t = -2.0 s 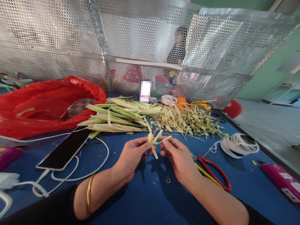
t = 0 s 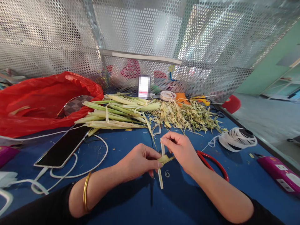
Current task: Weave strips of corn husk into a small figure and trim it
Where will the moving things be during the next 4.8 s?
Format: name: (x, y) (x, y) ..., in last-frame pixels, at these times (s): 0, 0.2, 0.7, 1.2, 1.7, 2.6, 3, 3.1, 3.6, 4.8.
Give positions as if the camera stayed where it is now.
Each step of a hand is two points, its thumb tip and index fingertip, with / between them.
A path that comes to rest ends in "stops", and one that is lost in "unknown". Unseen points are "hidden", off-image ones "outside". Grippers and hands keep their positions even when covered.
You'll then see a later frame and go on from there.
woven corn husk figure: (163, 161) (163, 160) (163, 160) (157, 148) (146, 135) (151, 139) (147, 136) (148, 137) (149, 139) (157, 153)
left hand: (165, 164)/(165, 170) (166, 166)/(165, 172) (170, 161)/(164, 169) (164, 150)/(161, 159) (152, 134)/(152, 143) (157, 141)/(156, 143) (153, 135)/(151, 136) (153, 135)/(151, 137) (155, 139)/(153, 141) (163, 154)/(158, 160)
right hand: (162, 139)/(163, 146) (163, 138)/(164, 145) (161, 137)/(161, 143) (162, 137)/(165, 145) (146, 152)/(147, 160) (149, 151)/(152, 166) (154, 146)/(155, 154) (159, 140)/(159, 144) (156, 147)/(159, 158) (159, 141)/(157, 135)

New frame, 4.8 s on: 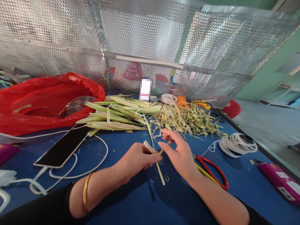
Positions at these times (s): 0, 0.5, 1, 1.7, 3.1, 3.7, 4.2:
woven corn husk figure: (157, 156) (160, 162) (162, 162) (158, 151) (154, 142) (153, 141) (152, 140)
left hand: (163, 157)/(158, 163) (169, 169)/(165, 176) (168, 159)/(167, 169) (162, 146)/(162, 155) (156, 144)/(157, 141) (157, 143)/(156, 143) (155, 137)/(155, 139)
right hand: (159, 144)/(158, 138) (159, 149)/(161, 154) (159, 146)/(162, 152) (162, 139)/(162, 147) (151, 155)/(154, 164) (157, 148)/(158, 155) (156, 148)/(158, 157)

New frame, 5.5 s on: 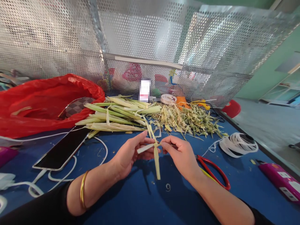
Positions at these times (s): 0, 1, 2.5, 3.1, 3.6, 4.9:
woven corn husk figure: (156, 145) (149, 141) (156, 162) (154, 147) (154, 144) (152, 144)
left hand: (148, 131)/(155, 143) (154, 142)/(153, 141) (161, 158)/(160, 171) (156, 147)/(162, 147) (159, 147)/(161, 144) (155, 146)/(154, 144)
right hand: (161, 143)/(160, 148) (157, 149)/(154, 149) (161, 148)/(162, 153) (162, 153)/(157, 156) (154, 160)/(146, 159) (159, 152)/(153, 151)

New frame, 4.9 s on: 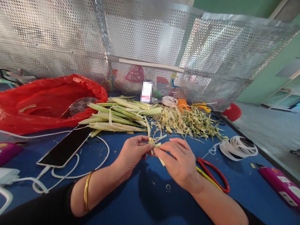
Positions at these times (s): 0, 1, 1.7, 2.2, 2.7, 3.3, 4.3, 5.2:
woven corn husk figure: (154, 144) (156, 145) (157, 150) (158, 151) (158, 152) (158, 152) (160, 165) (159, 157)
left hand: (157, 146)/(155, 144) (158, 145)/(154, 145) (159, 150)/(154, 150) (157, 151)/(157, 152) (157, 152)/(157, 153) (157, 152)/(156, 153) (169, 166)/(164, 171) (165, 156)/(161, 163)
right hand: (161, 152)/(154, 151) (163, 145)/(159, 145) (161, 152)/(162, 158) (161, 153)/(162, 158) (162, 155)/(162, 159) (161, 151)/(161, 154) (159, 149)/(161, 155) (164, 143)/(166, 150)

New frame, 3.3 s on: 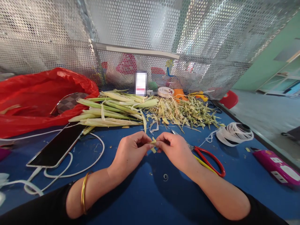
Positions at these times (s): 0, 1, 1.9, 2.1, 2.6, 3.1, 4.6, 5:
woven corn husk figure: (153, 144) (155, 158) (155, 149) (153, 142) (149, 134) (147, 135) (153, 147) (155, 148)
left hand: (153, 144)/(152, 146) (164, 158)/(160, 163) (161, 148)/(157, 156) (158, 141)/(155, 147) (155, 138)/(156, 140) (152, 136)/(152, 138) (158, 144)/(158, 150) (159, 148)/(159, 155)
right hand: (157, 143)/(157, 146) (154, 141)/(156, 147) (159, 135)/(162, 142) (163, 131)/(163, 134) (149, 144)/(150, 152) (149, 151)/(151, 158) (158, 136)/(161, 144) (161, 135)/(165, 143)

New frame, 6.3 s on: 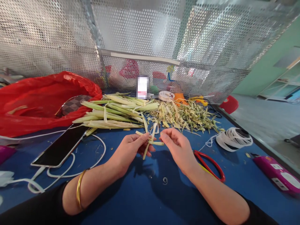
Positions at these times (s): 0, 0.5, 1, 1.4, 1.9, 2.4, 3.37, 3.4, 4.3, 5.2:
left hand: (153, 134)/(155, 144) (152, 136)/(154, 142) (156, 143)/(154, 142) (150, 138)/(152, 139) (151, 136)/(152, 138) (157, 146)/(155, 149) (154, 136)/(157, 141) (152, 134)/(156, 139) (150, 140)/(152, 140) (152, 142)/(154, 144)
right hand: (161, 134)/(161, 137) (158, 141)/(156, 142) (153, 154)/(147, 154) (154, 151)/(147, 154) (158, 147)/(155, 141) (158, 140)/(162, 149) (166, 133)/(164, 136) (164, 134)/(164, 138) (152, 143)/(148, 148) (152, 142)/(150, 152)

